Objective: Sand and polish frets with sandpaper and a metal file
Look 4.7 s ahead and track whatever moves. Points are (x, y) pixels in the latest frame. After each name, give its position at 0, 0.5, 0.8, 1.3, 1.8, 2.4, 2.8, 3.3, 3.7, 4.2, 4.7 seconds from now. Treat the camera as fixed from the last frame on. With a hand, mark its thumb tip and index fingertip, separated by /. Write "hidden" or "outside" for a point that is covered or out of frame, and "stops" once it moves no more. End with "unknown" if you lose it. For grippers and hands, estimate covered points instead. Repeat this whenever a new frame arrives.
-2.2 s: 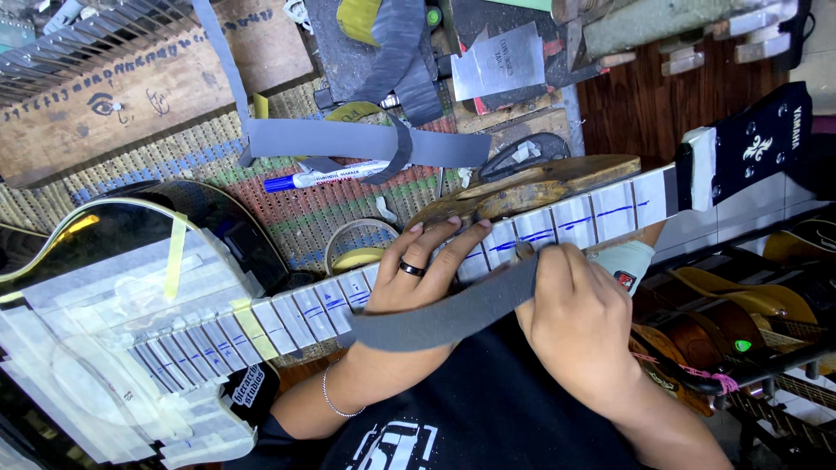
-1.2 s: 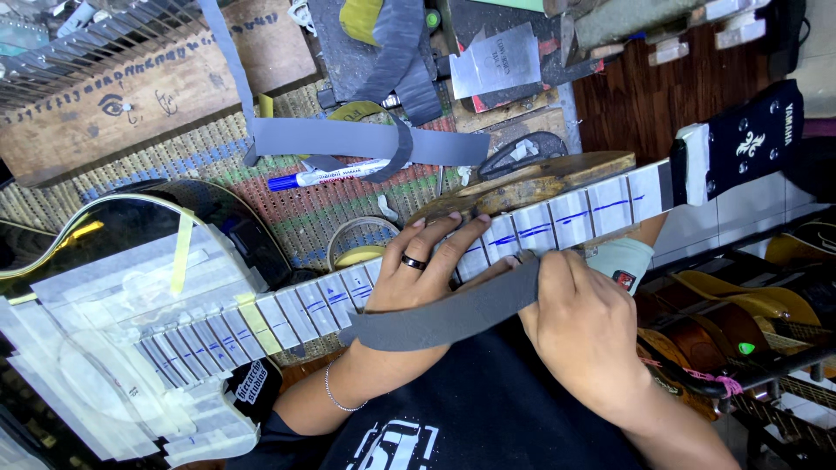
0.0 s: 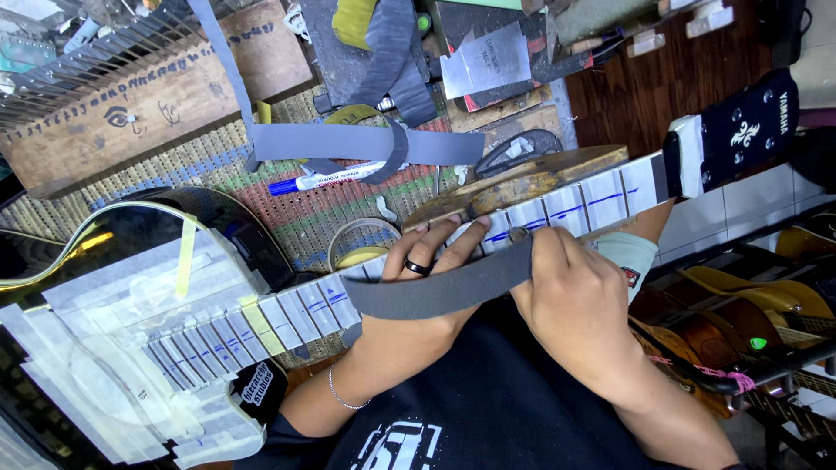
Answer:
grey sandpaper strip with yellow backing: (441, 292) (447, 310) (449, 316) (442, 289) (447, 316) (443, 290) (447, 300) (447, 300) (443, 284) (450, 310) (451, 298)
small wooden fret file: (519, 235) (524, 254) (524, 256) (522, 257) (521, 258) hidden hidden hidden hidden hidden hidden
left hand: (482, 267)/(488, 251) (487, 273)/(511, 251) (478, 275)/(514, 252) (484, 279)/(500, 256) (481, 279)/(510, 257) (481, 276)/(487, 264) (486, 286)/(497, 266) (484, 285)/(485, 275) (491, 284)/(494, 268) (491, 285)/(504, 266) (483, 285)/(493, 270)
right hand: (524, 258)/(541, 267) (551, 292)/(548, 282) (549, 289)/(550, 291) (528, 262)/(540, 266) (547, 293)/(546, 287) (535, 270)/(541, 264) (538, 278)/(539, 266) (543, 282)/(542, 269) (538, 267)/(541, 257) (548, 292)/(548, 274) (541, 286)/(543, 281)

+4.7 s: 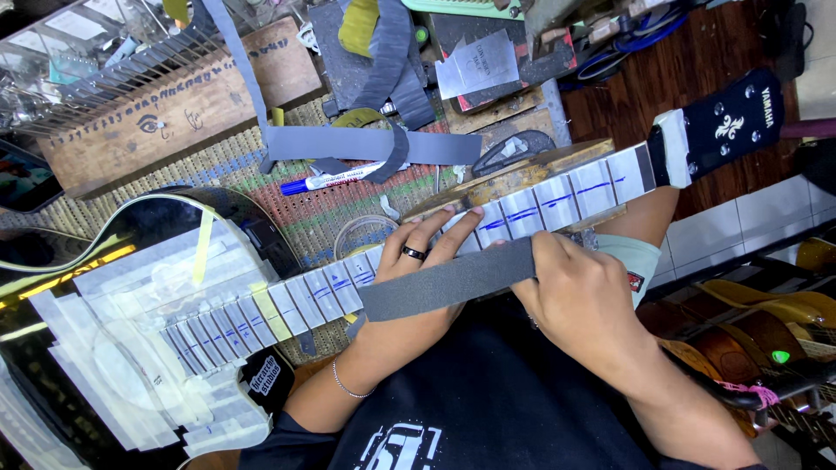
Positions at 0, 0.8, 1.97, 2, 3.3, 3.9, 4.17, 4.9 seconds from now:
grey sandpaper strip with yellow backing: (449, 282) (467, 342) (449, 312) (450, 312) (462, 323) stops
flat metal fret rocker: hidden hidden (383, 334) (384, 334) (419, 385) (354, 379) (391, 421) (478, 409)
left hand: (478, 266)/(487, 250) (484, 270)/(501, 249) (382, 351)/(373, 330) (381, 352)/(373, 331) (398, 403)/(411, 390) (347, 394)/(351, 375) (376, 415)/(373, 413) (443, 423)/(435, 419)
right hand: (536, 268)/(538, 264) (529, 290)/(530, 295) (484, 303)/(486, 267) (483, 305)/(484, 266) (414, 433)/(447, 423) (395, 425)/(350, 402) outside/(366, 384) (479, 407)/(462, 398)

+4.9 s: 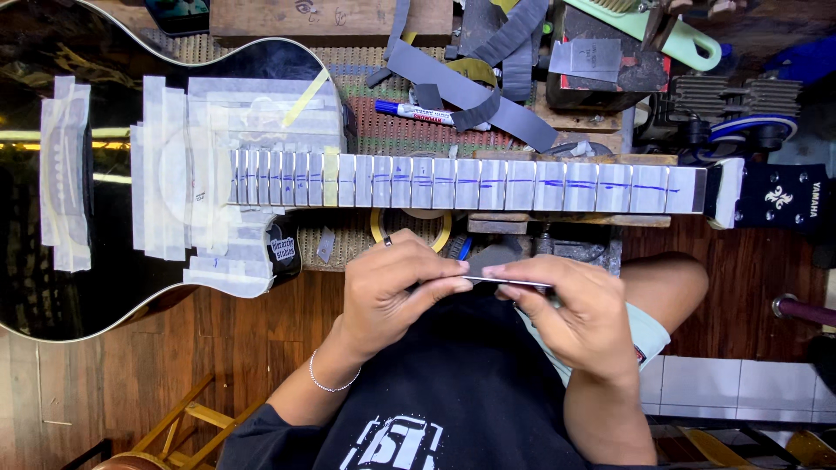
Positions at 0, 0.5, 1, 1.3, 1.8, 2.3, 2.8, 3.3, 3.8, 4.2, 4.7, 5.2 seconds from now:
flat metal fret rocker: (507, 281) (705, 197) (584, 176) (585, 190) (582, 197) stops
left hand: (471, 281)/(466, 272) (453, 211)/(464, 178) (550, 183)/(558, 164) (541, 191)/(552, 189) (535, 191)/(549, 194) (536, 192)/(541, 201) (520, 189)/(536, 196) (519, 189)/(538, 194) (522, 190)/(535, 195) (522, 193)/(538, 194) (521, 190)/(536, 198) (536, 188)/(544, 195)
right hand: (505, 285)/(493, 272) (752, 218)/(754, 192) (618, 182)/(622, 166) (626, 190)/(628, 184) (626, 193)/(624, 195) (623, 192)/(621, 196) (619, 196)/(621, 192) (616, 195)/(630, 196) (620, 195)/(631, 194) (620, 196)/(633, 197) (621, 197)/(630, 198) (622, 191)/(626, 193)

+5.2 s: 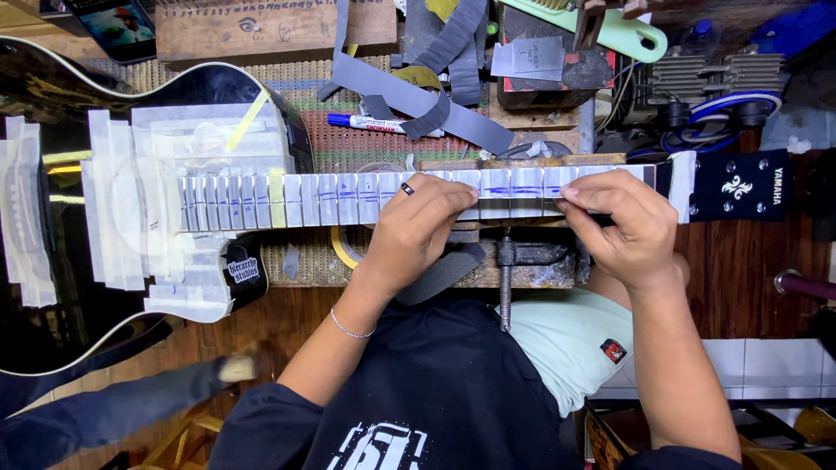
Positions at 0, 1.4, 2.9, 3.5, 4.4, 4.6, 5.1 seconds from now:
grey sandpaper strip with yellow backing: (443, 273) (443, 273) (443, 273) (443, 273) (458, 289) (476, 318) (557, 378)
small wooden fret file: hidden hidden hidden hidden hidden (468, 266) (462, 298)
flat metal fret rocker: (519, 206) (517, 202) (466, 227) (360, 259) (366, 250) stops
left hand: (467, 201)/(476, 207) (467, 199)/(479, 202) (408, 239)/(414, 240) (322, 274)/(322, 262) (319, 269)/(308, 251) (318, 281)/(309, 269) (445, 309)/(445, 283)
right hand: (560, 196)/(564, 198) (562, 195)/(565, 197) (550, 251)/(554, 229) (467, 274)/(464, 254) (480, 268)/(464, 256) (475, 270)/(471, 253) (469, 301)/(477, 285)

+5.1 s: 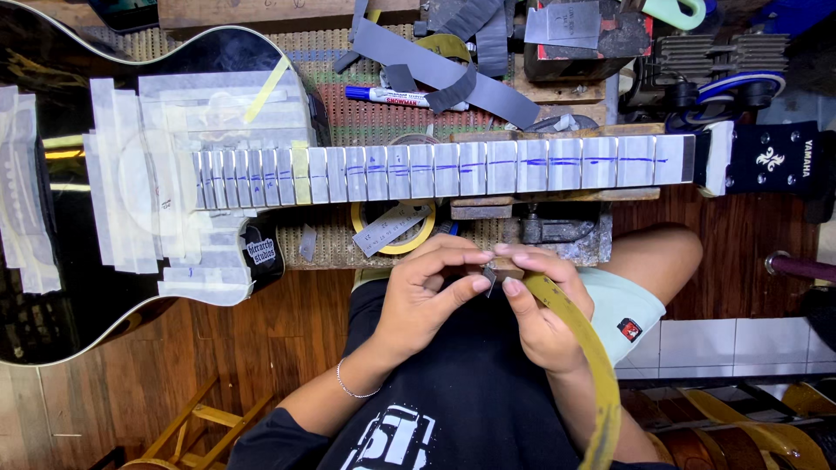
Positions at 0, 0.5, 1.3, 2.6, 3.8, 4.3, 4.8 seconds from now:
grey sandpaper strip with yellow backing: (594, 352) (582, 358) (628, 318) (603, 389) (597, 380) (609, 344) (612, 349)
small wooden fret file: (504, 272) (516, 281) (532, 279) (541, 304) (556, 288) (556, 241) (557, 228)
left hand: (489, 282)/(487, 256) (505, 296)/(501, 271) (519, 297)/(519, 276) (535, 309)/(536, 283) (550, 280)/(555, 269) (545, 226)/(553, 216) (548, 215)/(555, 208)
right hand: (511, 274)/(519, 258) (511, 290)/(544, 250) (532, 285)/(539, 262) (522, 327)/(550, 295) (544, 306)/(552, 294) (536, 265)/(565, 227) (561, 253)/(568, 226)

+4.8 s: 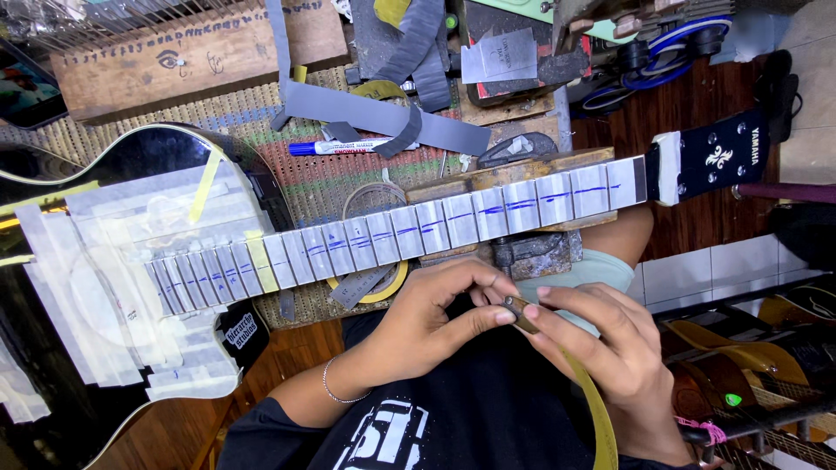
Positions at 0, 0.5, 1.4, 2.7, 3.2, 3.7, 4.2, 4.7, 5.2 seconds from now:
grey sandpaper strip with yellow backing: (590, 389) (601, 406) (629, 416) (625, 438) (617, 417) (614, 436) (619, 430) (595, 394) (592, 379)
small wooden fret file: (521, 313) (532, 327) (546, 333) (545, 346) (532, 323) (530, 335) (538, 339) (530, 329) (524, 318)
left hand: (510, 314)/(516, 297) (524, 336)/(524, 309) (541, 343)/(547, 310) (534, 350)/(543, 333) (517, 324)/(521, 306) (529, 348)/(524, 326) (539, 356)/(544, 322) (523, 337)/(523, 313) (516, 319)/(518, 296)
right hand: (529, 326)/(531, 308) (538, 338)/(544, 324) (545, 339)/(558, 329) (538, 348)/(555, 347) (514, 330)/(553, 320) (532, 336)/(545, 337) (536, 342)/(555, 335) (528, 346)/(535, 327) (560, 359)/(529, 313)

